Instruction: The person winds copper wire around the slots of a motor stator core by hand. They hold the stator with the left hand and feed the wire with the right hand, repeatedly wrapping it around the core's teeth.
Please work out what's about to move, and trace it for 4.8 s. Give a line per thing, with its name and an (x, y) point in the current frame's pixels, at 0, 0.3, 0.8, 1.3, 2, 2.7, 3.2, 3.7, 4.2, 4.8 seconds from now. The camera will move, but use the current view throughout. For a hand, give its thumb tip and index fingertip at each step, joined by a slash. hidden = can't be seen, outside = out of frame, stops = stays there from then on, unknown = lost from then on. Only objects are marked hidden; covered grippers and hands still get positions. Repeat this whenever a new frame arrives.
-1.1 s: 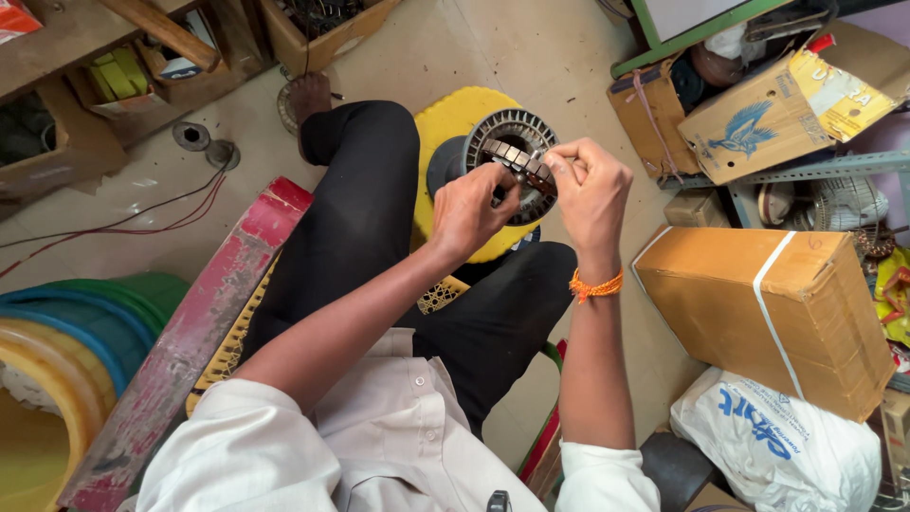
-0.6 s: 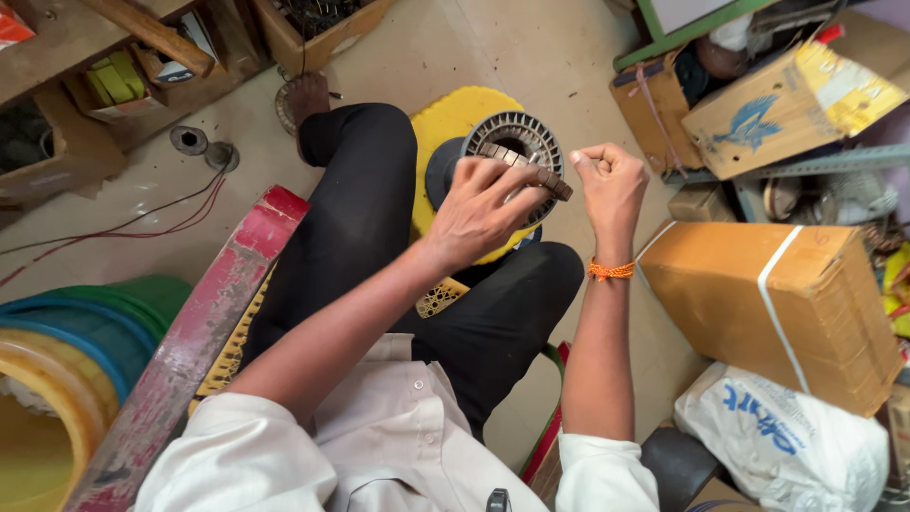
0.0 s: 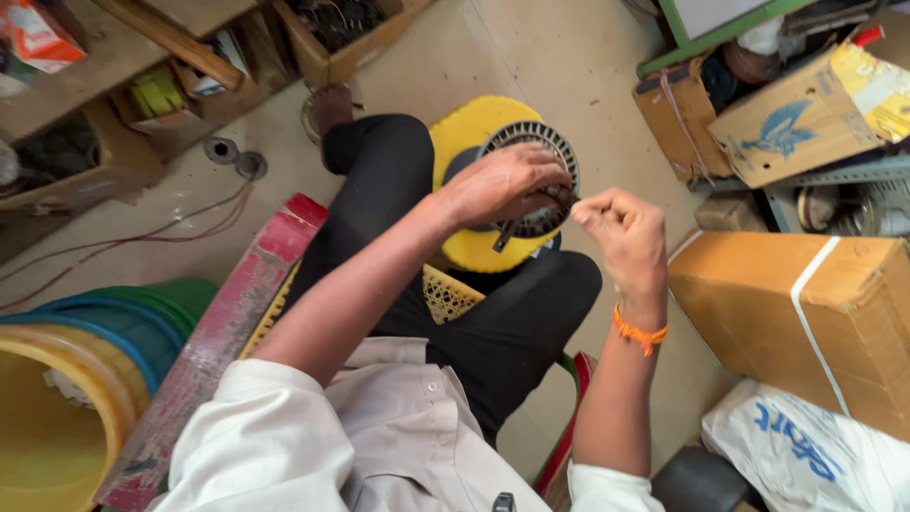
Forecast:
slotted motor stator core with shaft: (535, 195) (538, 188) (536, 187) (536, 190) (530, 177) (535, 179) (540, 176) (547, 185) stops
left hand: (553, 211)/(564, 184) (551, 213)/(565, 186) (550, 210)/(563, 184) (512, 236)/(544, 224) (533, 216)/(531, 210) (524, 205)/(526, 210) (541, 190)/(537, 196) (551, 198)/(573, 180) (547, 209)/(559, 188) (546, 205)/(557, 184)
right hand: (577, 211)/(579, 211) (589, 207)/(589, 205) (568, 219)/(569, 219) (521, 239)/(528, 233) (565, 198)/(570, 195) (570, 173)/(572, 172) (585, 164)/(590, 165) (615, 188)/(615, 187) (564, 225)/(567, 225) (559, 231)/(561, 227)

